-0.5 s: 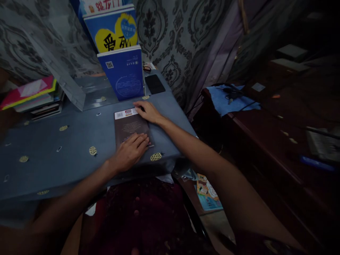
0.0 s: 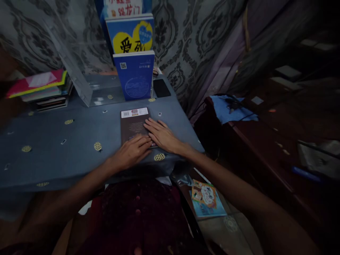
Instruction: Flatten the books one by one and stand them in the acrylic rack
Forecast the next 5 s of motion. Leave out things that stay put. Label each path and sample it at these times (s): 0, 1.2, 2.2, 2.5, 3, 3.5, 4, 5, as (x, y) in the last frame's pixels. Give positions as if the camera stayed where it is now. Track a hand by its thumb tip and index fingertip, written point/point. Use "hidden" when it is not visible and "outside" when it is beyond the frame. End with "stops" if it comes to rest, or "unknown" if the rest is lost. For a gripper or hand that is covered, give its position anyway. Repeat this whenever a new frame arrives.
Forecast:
small paperback with blue illustrated front and dark brown back: (137, 129) (136, 143) (133, 119) (134, 120) stops
left hand: (150, 150)/(154, 144) (123, 168)/(135, 158) (128, 136)/(133, 128) (122, 111)/(126, 108) (123, 110)/(126, 107) (123, 110)/(128, 106) (123, 111)/(129, 107) (135, 109)/(143, 105)
right hand: (149, 133)/(141, 125) (158, 162)/(145, 156) (148, 136)/(141, 129) (130, 119)/(127, 116) (138, 109)/(136, 103) (142, 107)/(137, 103) (141, 107)/(137, 103) (149, 102)/(142, 97)

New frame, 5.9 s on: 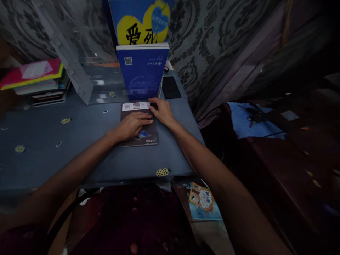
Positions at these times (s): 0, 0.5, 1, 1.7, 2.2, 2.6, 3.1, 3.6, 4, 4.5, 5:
right hand: (149, 106)/(146, 100) (148, 106)/(146, 102) (149, 107)/(146, 102) (153, 107)/(145, 101) (155, 106)/(150, 98) (155, 111)/(148, 107) (155, 111)/(149, 107) (156, 109)/(151, 100) (154, 110)/(148, 102) (149, 115)/(148, 103) (148, 116)/(146, 106)

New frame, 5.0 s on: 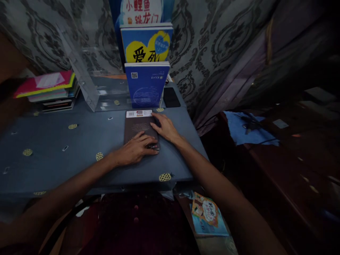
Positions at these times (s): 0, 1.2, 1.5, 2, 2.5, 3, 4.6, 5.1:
small paperback with blue illustrated front and dark brown back: (141, 131) (138, 130) (139, 131) (140, 150) (139, 151) (138, 166) (141, 132) (143, 132)
left hand: (144, 151)/(158, 154) (126, 156)/(138, 153) (133, 157)/(139, 142) (130, 190)/(138, 166) (128, 181)/(138, 167) (123, 191)/(137, 183) (133, 125)/(129, 118) (129, 120)/(129, 118)
right hand: (151, 123)/(149, 114) (149, 148)/(144, 139) (148, 152)/(143, 139) (154, 182)/(148, 169) (158, 183)/(147, 178) (162, 199)/(149, 195) (144, 110)/(149, 111) (148, 111)/(149, 110)

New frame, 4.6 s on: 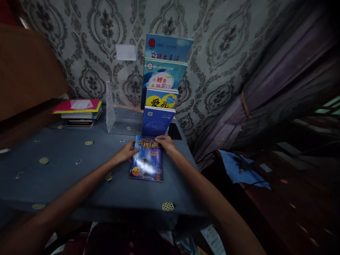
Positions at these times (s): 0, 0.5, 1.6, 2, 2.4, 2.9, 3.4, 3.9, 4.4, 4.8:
left hand: (142, 149)/(138, 143) (138, 145)/(138, 142) (140, 145)/(141, 142) (143, 145)/(148, 142) (153, 144)/(159, 142) (153, 147)/(162, 148) (153, 153)/(162, 156) (158, 176)/(163, 160) (159, 177)/(163, 159) (159, 172)/(163, 158)
right hand: (152, 138)/(155, 139) (155, 139)/(155, 138) (151, 151)/(155, 141) (162, 143)/(159, 136) (162, 141)/(159, 136) (161, 143)/(157, 137) (160, 146)/(158, 136) stops

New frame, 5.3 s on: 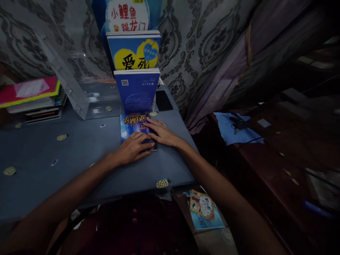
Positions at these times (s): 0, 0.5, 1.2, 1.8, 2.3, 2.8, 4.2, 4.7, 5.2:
left hand: (152, 152)/(155, 146) (148, 154)/(153, 151) (121, 158)/(132, 154) (121, 158)/(131, 153) unknown
right hand: (147, 133)/(142, 124) (152, 144)/(145, 133) (144, 151)/(135, 141) (143, 170)/(140, 148) (145, 168)/(143, 149) (145, 169)/(140, 150) (141, 122)/(140, 115) (141, 137)/(141, 125) (141, 141)/(141, 127)

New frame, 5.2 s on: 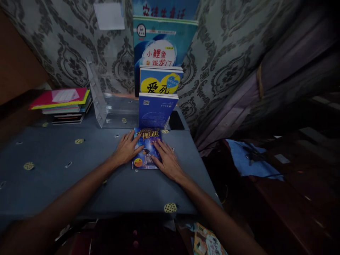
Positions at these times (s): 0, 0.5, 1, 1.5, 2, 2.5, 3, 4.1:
small paperback with blue illustrated front and dark brown back: (147, 148) (134, 154) (131, 150) (131, 149) (131, 149) (131, 149) (130, 150) (144, 151)
left hand: (143, 146)/(141, 135) (140, 142)/(139, 138) (151, 154)/(148, 147) (152, 151)/(148, 146) (151, 150)/(149, 146) (151, 150)/(149, 146) (148, 150)/(148, 146) (146, 140)/(145, 135)
right hand: (151, 156)/(152, 142) (139, 175)/(133, 165) (166, 132)/(162, 133) (164, 136)/(158, 135) (164, 136)/(158, 135) (166, 136)/(159, 135) (157, 144)/(152, 144) (153, 143)/(149, 137)

